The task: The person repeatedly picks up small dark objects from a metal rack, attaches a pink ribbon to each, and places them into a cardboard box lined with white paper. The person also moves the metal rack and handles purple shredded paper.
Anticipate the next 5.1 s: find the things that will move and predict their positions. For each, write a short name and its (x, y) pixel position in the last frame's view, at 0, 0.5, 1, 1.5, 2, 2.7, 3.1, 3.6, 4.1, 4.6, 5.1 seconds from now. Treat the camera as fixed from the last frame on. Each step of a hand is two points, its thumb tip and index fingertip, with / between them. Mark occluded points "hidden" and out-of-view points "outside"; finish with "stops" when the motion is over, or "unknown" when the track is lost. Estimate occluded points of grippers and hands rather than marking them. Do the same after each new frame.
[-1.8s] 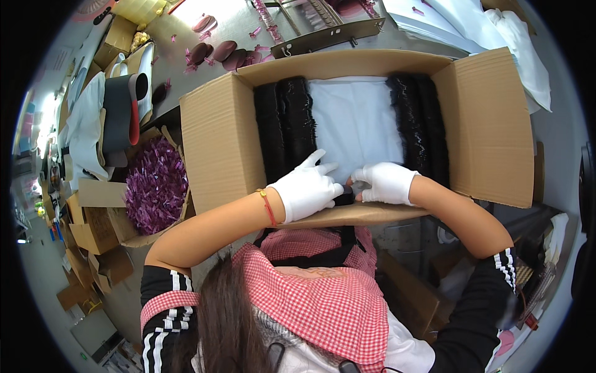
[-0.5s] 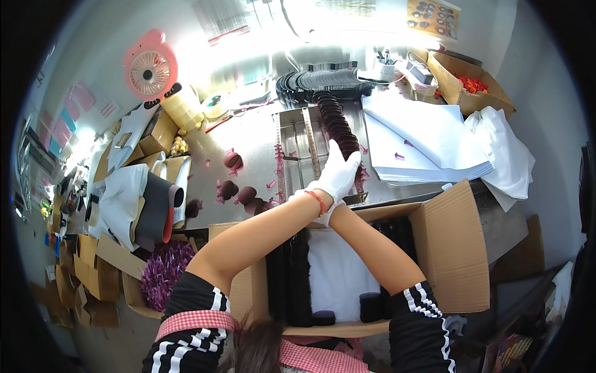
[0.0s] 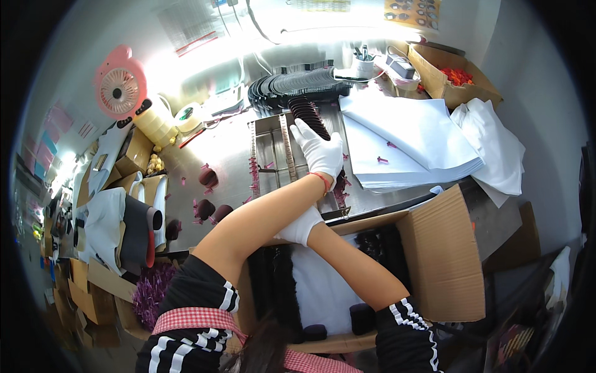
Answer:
stack of dark lenses: (312, 126) (328, 153) (324, 151) (317, 148) (318, 152) (324, 174) (334, 190) (232, 294) (158, 302) (159, 316) (158, 317)
thin metal rod: hidden (276, 165) (281, 197) (283, 194) (283, 194) (283, 194) (283, 194) (283, 194) hidden hidden hidden
left hand: (333, 134)/(293, 120) (325, 111)/(288, 98) (316, 95)/(312, 92) (301, 110)/(309, 99) (331, 127)/(335, 132) (340, 178)/(343, 172) (348, 207)/(343, 191) (264, 303)/(264, 284) (174, 299)/(162, 289) (173, 312)/(152, 297) (171, 317)/(143, 300)
right hand: (265, 225)/(267, 211) (272, 230)/(281, 228) (276, 235)/(280, 234) (322, 197)/(329, 176) (331, 191)/(341, 158) (332, 184)/(350, 158) (347, 178)/(364, 157) (229, 268)/(250, 253) (152, 279)/(158, 272) (152, 310)/(157, 304) (148, 304)/(150, 295)

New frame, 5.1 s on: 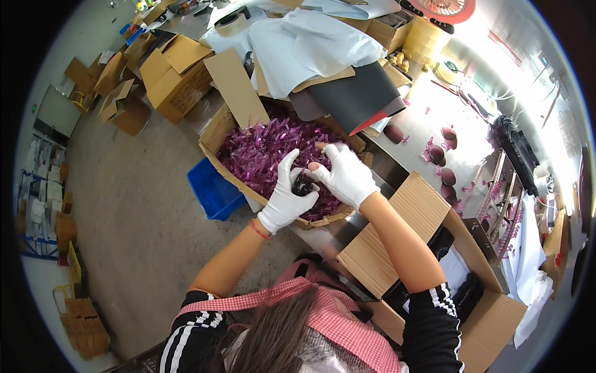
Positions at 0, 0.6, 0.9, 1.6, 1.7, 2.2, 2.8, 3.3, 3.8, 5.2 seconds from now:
metal rack: (496, 207) (496, 207) (496, 207) (496, 207) (496, 207) (496, 207) (496, 207) (502, 206) (536, 222) (310, 155)
stack of dark lenses: (303, 185) (304, 196) (297, 182) (319, 201) (337, 208) (433, 268) (403, 313) (404, 310) stops
left hand: (314, 196)/(298, 150) (309, 197)/(309, 183) (304, 187)/(299, 174) (322, 205)/(331, 182) (344, 226)/(348, 189) (426, 279)/(430, 264) (403, 319)/(398, 306) (403, 318)/(405, 302) (488, 265)/(510, 229) (294, 165)/(327, 126)
right hand: (311, 163)/(316, 155) (312, 199)/(315, 195) (304, 192)/(306, 202) (331, 205)/(340, 159) (334, 232)/(342, 178) (414, 287)/(453, 239) (450, 299)/(455, 284) (473, 235)/(481, 230) (554, 253)/(547, 243) (482, 165)/(472, 161)

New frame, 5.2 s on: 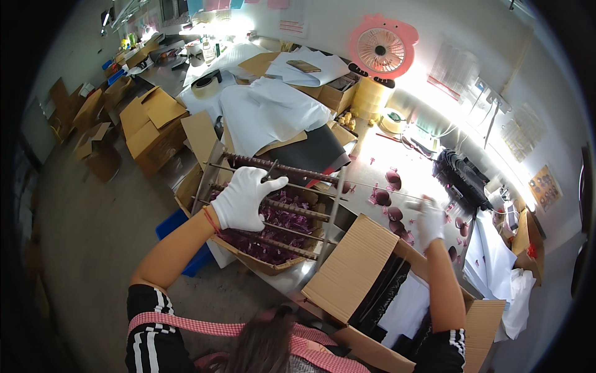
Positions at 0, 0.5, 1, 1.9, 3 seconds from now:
metal rack: (272, 207) (257, 178) (283, 206) (403, 228) hidden
thin metal rod: (386, 191) (525, 300) (518, 287) (437, 187) hidden
left hand: (259, 215)/(285, 182) (245, 193)/(263, 153) (262, 194)/(289, 179) (387, 215)/(413, 165) (368, 288)/(380, 279)
right hand: (423, 196)/(414, 196) (544, 319)/(540, 322) (497, 348)/(494, 351) (468, 221)/(482, 174) (516, 111)/(532, 90)

